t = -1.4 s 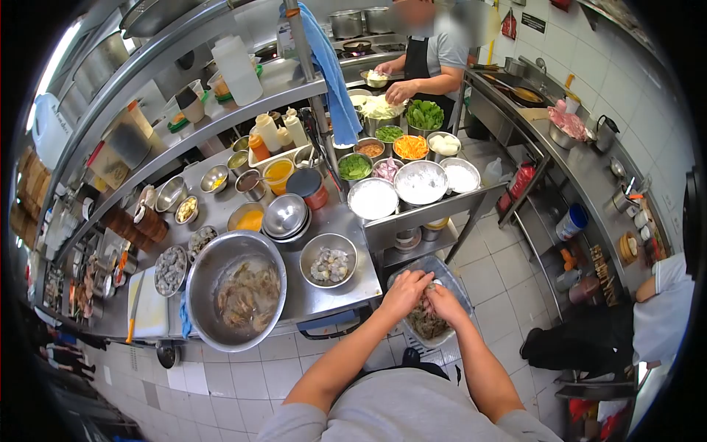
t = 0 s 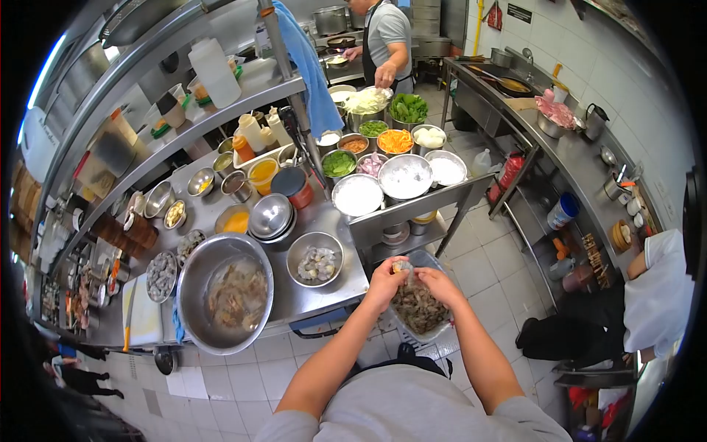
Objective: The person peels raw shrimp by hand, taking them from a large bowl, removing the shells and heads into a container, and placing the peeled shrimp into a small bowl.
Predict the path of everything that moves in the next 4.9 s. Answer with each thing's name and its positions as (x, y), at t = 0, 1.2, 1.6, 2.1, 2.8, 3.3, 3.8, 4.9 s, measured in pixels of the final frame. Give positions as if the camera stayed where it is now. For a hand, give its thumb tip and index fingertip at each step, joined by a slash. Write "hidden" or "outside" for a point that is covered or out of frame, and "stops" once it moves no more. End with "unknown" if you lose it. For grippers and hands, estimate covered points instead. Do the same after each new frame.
raw shrimp: hidden hidden hidden (235, 289) (403, 281) (405, 277) (409, 269) (413, 282)
left hand: (409, 270)/(408, 258) (245, 280)/(236, 271) (253, 318)/(251, 314) (229, 294)/(228, 283) (393, 284)/(401, 267) (401, 282)/(402, 266) (403, 272)/(404, 257) (414, 290)/(410, 260)
right hand: (421, 274)/(418, 270) (428, 295)/(430, 279) (420, 300)/(419, 291) (402, 291)/(400, 281) (401, 291)/(401, 288) (403, 278)/(406, 277) (407, 266)/(408, 267) (419, 257)/(416, 258)

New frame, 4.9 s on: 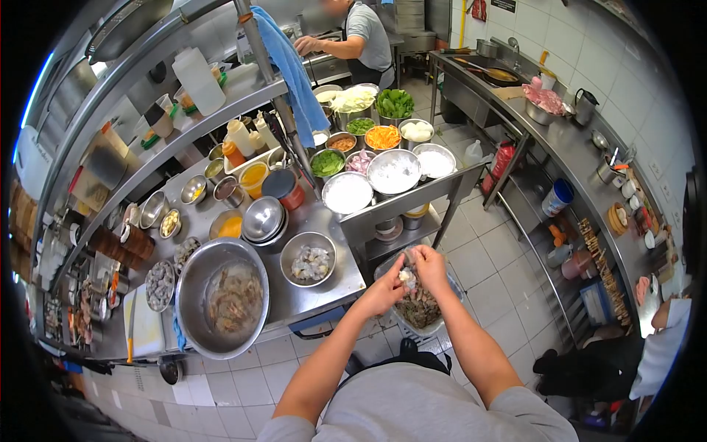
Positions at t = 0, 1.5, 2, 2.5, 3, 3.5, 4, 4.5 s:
raw shrimp: (407, 276) (356, 267) hidden hidden hidden hidden hidden hidden
raw shrimp: hidden hidden hidden hidden (233, 316) (338, 266) (394, 266) (404, 262)
left hand: (407, 284)/(402, 254) (354, 273)/(352, 270) (238, 280)/(227, 269) (240, 318)/(228, 309) (228, 313)/(226, 305) (335, 278)/(337, 254) (386, 268)/(390, 253) (401, 269)/(398, 252)
right hand: (411, 251)/(409, 252) (427, 273)/(427, 255) (428, 295)/(430, 280) (405, 295)/(404, 287) (392, 293)/(390, 286) (344, 273)/(344, 257) (397, 268)/(402, 267) (400, 264)/(405, 264)

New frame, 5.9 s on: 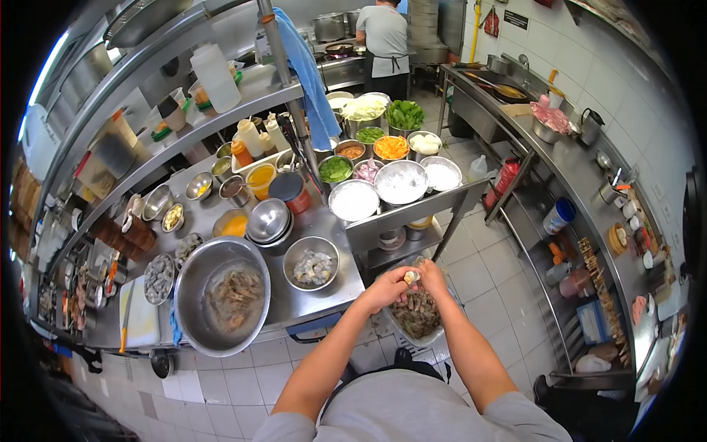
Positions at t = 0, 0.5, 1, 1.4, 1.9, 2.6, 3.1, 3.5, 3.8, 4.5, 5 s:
raw shrimp: (411, 276) (401, 266) (388, 286) (402, 291) (387, 278) (391, 277) (388, 285) (386, 287) (383, 286) (364, 313) (339, 299)
left hand: (407, 286)/(421, 270) (398, 266)/(396, 248) (389, 279)/(391, 283) (395, 282)/(398, 283) (390, 271)/(387, 269) (392, 274)/(383, 261) (385, 274)/(387, 274) (387, 278)/(391, 279) (377, 277)/(380, 274) (372, 303)/(376, 304) (336, 298)/(334, 290)
right hand: (419, 264)/(418, 263) (405, 269)/(402, 255) (394, 284)/(395, 280) (402, 273)/(402, 274) (399, 280)/(398, 273) (392, 284)/(393, 281) (392, 284)/(396, 284) (390, 295)/(389, 292) (418, 298)/(410, 280) (382, 300)/(382, 298) (383, 285)/(381, 288)

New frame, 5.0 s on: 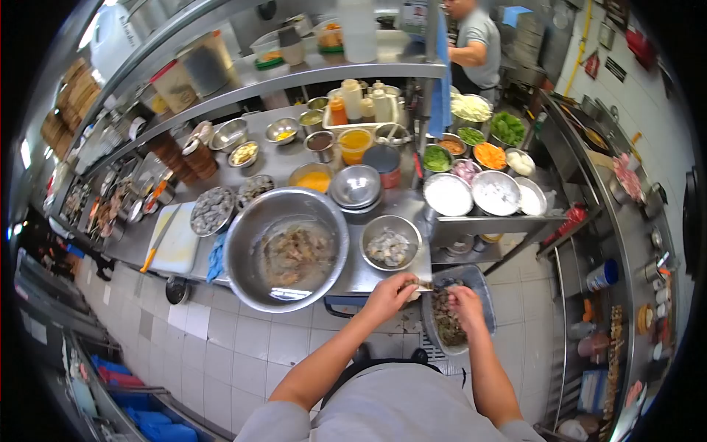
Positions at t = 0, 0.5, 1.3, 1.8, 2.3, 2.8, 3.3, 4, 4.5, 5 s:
raw shrimp: (416, 288) (238, 219) hidden hidden hidden hidden hidden hidden hidden hidden
raw shrimp: hidden hidden hidden hidden (304, 287) (379, 273) (478, 271) (490, 280) (490, 283) (480, 276)
left hand: (414, 287)/(413, 278) (232, 219)/(229, 212) (248, 190)/(253, 179) (275, 280)/(277, 273) (292, 299)/(293, 293) (356, 264)/(360, 261) (472, 278)/(476, 261) (487, 285)/(490, 270) (486, 289)/(493, 274) (485, 283)/(487, 274)
right hand: (453, 287)/(450, 289) (476, 320)/(478, 314) (473, 365)/(474, 362) (458, 334)/(457, 330) (448, 325)/(447, 320) (410, 293)/(410, 256) (481, 277)/(478, 286) (486, 280)/(485, 280) (492, 284)/(491, 282) (497, 288)/(501, 273)

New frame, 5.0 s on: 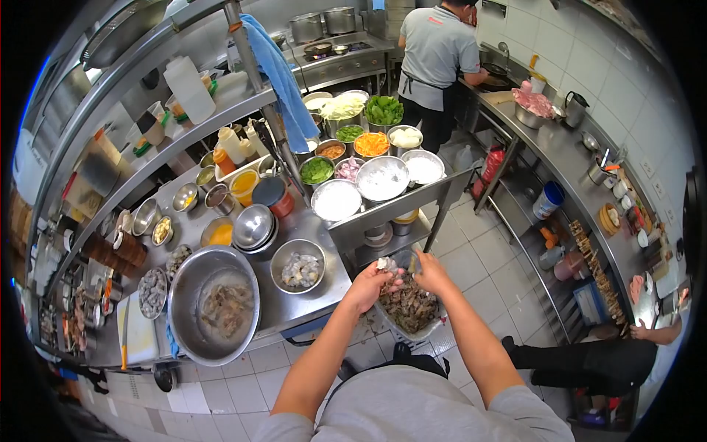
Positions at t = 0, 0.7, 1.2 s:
raw shrimp: (386, 265) (395, 275) (368, 283)
left hand: (393, 270)/(394, 260) (395, 278)/(388, 270) (365, 283)/(367, 282)
right hand: (418, 266)/(417, 251) (407, 272)/(408, 272) (422, 279)/(422, 264)

